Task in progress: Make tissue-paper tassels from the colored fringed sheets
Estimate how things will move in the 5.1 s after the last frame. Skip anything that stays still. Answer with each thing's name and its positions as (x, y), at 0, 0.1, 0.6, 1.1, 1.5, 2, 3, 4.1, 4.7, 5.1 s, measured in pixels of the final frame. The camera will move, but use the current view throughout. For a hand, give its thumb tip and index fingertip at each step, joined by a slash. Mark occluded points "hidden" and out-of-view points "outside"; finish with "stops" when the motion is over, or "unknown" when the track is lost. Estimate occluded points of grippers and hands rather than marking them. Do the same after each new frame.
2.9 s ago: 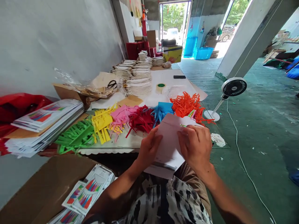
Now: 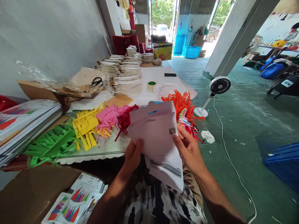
white printed packaging envelope: (158, 142) (158, 142) (159, 142) (169, 134) (169, 135) (162, 147) (168, 151) (162, 166) (163, 175) (167, 176)
right hand: (175, 137)/(170, 125) (173, 140)/(166, 130) (173, 142)/(168, 134) (180, 136)/(178, 128) (187, 134)/(180, 127) (183, 142)/(175, 134) (189, 137)/(190, 137) (180, 144)/(179, 138) (181, 148)/(175, 151) (173, 155)/(172, 145)

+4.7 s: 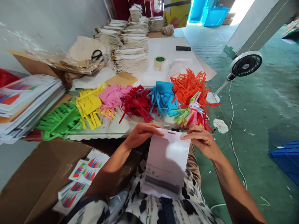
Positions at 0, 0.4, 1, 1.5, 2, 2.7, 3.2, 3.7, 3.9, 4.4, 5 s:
white printed packaging envelope: (167, 162) (172, 164) (178, 166) (181, 168) (180, 166) (179, 165) (179, 166) (178, 167) (178, 167) (177, 166) (167, 164)
left hand: (157, 134)/(162, 136) (171, 140)/(169, 129) (181, 159)/(180, 135) (176, 145)/(176, 151) (181, 158)/(181, 147) (176, 156)/(179, 147) (178, 164)/(180, 150) (175, 164)/(179, 149) (176, 164)/(180, 149) (176, 148)/(174, 143) (146, 137)/(157, 140)
right hand: (190, 137)/(182, 139) (180, 144)/(180, 133) (183, 145)/(176, 132) (182, 153)/(177, 137) (183, 147)/(179, 136) (181, 147)/(177, 135) (181, 146)/(178, 139) (180, 149)/(178, 140) (179, 150)/(178, 140) (181, 146)/(176, 140) (174, 135)/(171, 136)

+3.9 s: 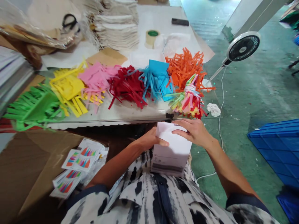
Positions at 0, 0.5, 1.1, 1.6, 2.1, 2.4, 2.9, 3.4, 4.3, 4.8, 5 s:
white printed packaging envelope: (171, 149) (171, 149) (161, 147) (149, 108) (145, 104) (145, 104) (145, 104) (145, 104) (145, 104) (146, 101) (147, 101)
brown paper sheet: (107, 58) (107, 58) (107, 58) (107, 58) (107, 56) (84, 15) (124, 64) (126, 76) (123, 71) (113, 72) (112, 71)
left hand: (170, 146)/(174, 133) (171, 132)/(168, 127) (138, 121)/(151, 124) (102, 60)/(107, 54) (94, 47)/(93, 45) outside/(67, 3) (113, 25)/(120, 32) (114, 38)/(118, 43) (106, 39)/(110, 42) (138, 77)/(136, 74) (132, 74)/(123, 81)
right hand: (173, 133)/(172, 124) (175, 129)/(170, 124) (169, 118)/(165, 119) (143, 61)/(145, 68) (156, 64)/(155, 64) (143, 45)/(141, 36) (131, 24)/(128, 23) (138, 48)/(129, 46) (143, 24)/(143, 23) (152, 90)/(158, 74) (155, 92)/(163, 76)

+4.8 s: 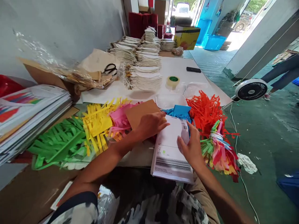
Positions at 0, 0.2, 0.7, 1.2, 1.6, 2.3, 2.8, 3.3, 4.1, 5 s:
white printed packaging envelope: (173, 147) (174, 147) (181, 152) (187, 162) (188, 164) (190, 168) (188, 140) (173, 127) (186, 147) (188, 168)
left hand: (167, 121)/(163, 116) (160, 117)/(148, 120) (185, 122)/(180, 122) (199, 133)/(190, 135) (198, 134)/(192, 134) (196, 130)/(191, 128) (188, 155)/(179, 122) (167, 132)/(158, 129) (173, 142)/(171, 138) (171, 143)/(163, 123)
right hand: (180, 136)/(187, 121) (183, 139)/(193, 124) (198, 141)/(204, 133) (198, 135)/(198, 135) (199, 136)/(199, 135) (198, 135)/(212, 116) (201, 118)/(198, 123) (192, 144)/(178, 146) (204, 153)/(202, 138) unknown

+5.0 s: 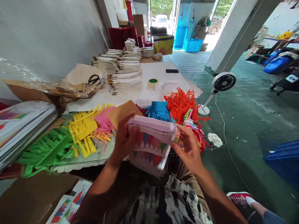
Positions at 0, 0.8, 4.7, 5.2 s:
white printed packaging envelope: (152, 143) (163, 131) (151, 121) (159, 115)
multicolored tassel bundle: (192, 128) (224, 110) hidden hidden
left hand: (137, 127)/(131, 113) (181, 128)/(190, 123) (165, 133)/(162, 135) (165, 120)/(164, 122)

